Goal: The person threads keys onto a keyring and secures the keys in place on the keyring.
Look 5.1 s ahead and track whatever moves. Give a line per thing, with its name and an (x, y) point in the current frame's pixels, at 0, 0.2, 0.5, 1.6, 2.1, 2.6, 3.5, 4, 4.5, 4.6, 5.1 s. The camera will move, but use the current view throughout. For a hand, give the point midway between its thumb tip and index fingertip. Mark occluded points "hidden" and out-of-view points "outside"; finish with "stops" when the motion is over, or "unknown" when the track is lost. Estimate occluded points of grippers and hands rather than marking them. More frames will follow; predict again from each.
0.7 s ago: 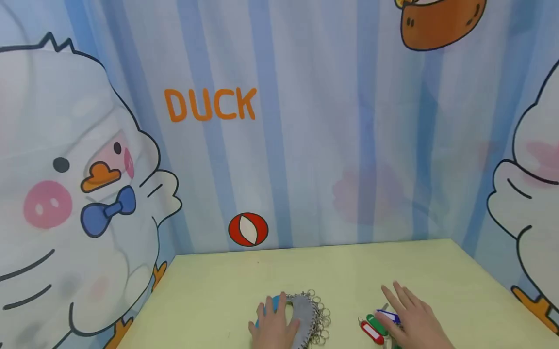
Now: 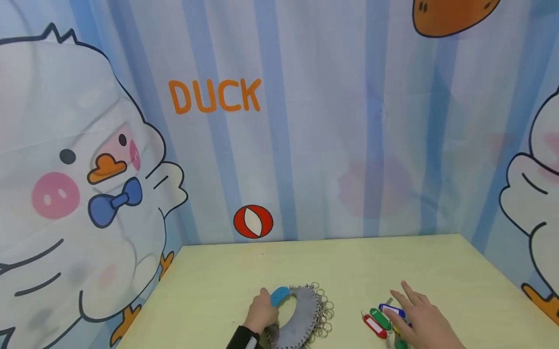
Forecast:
metal multi-ring key holder with blue handle: (302, 313) (301, 313) (297, 297) (293, 265) (292, 261) (292, 258) (295, 258) (294, 257) (295, 257) (295, 257) (301, 272)

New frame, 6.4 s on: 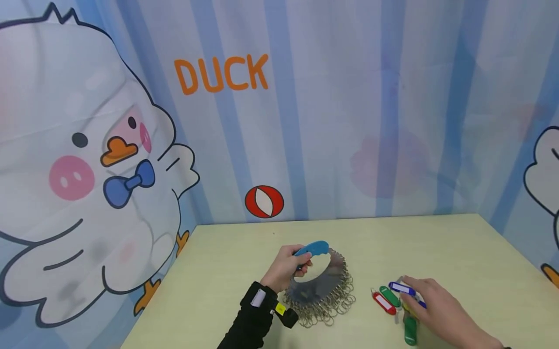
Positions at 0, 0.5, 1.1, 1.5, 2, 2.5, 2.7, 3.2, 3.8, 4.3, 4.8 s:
metal multi-ring key holder with blue handle: (318, 282) (310, 285) (307, 288) (303, 286) stops
key with red tag: (383, 302) (383, 302) (383, 302) (383, 302) (383, 302) (384, 306) (377, 300) (352, 290) stops
left hand: (309, 250) (290, 255) (289, 254) (332, 275) (336, 283) (337, 281) (334, 274) (331, 272) (329, 267) stops
right hand: (388, 279) (391, 279) (392, 281) (382, 285) (371, 285) (364, 282) (356, 279) (341, 268) (334, 268) (329, 271) (327, 274)

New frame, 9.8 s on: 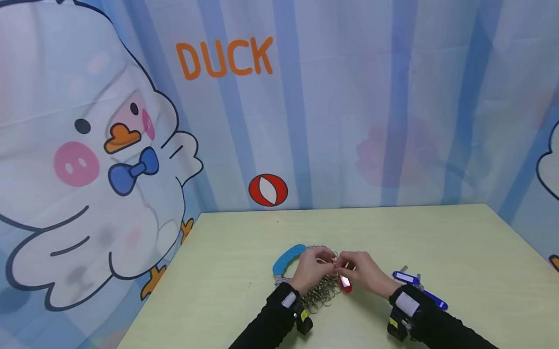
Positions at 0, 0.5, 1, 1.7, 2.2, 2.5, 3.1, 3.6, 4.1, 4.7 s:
key with red tag: (345, 282) (345, 278) (345, 275) (350, 275) (352, 279) (352, 261) stops
right hand: (332, 263) (331, 258) (332, 256) (333, 256) (334, 263) (336, 254) (348, 250) stops

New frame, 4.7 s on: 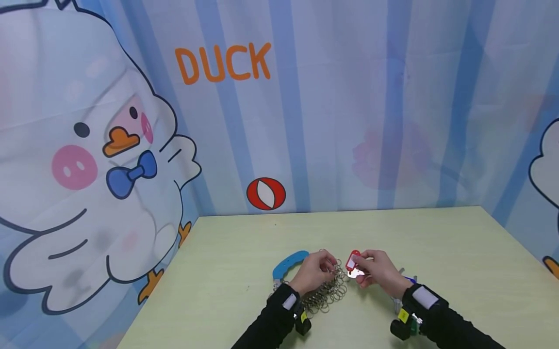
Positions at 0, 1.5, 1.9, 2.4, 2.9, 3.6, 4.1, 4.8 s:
key with green tag: hidden hidden hidden hidden hidden (390, 288) (389, 287) (357, 278)
left hand: (331, 262) (332, 262) (331, 263) (331, 264) (332, 273) (333, 277) (335, 272) (332, 266)
right hand: (347, 254) (349, 254) (348, 253) (349, 254) (353, 258) (370, 260) (386, 282) (350, 260)

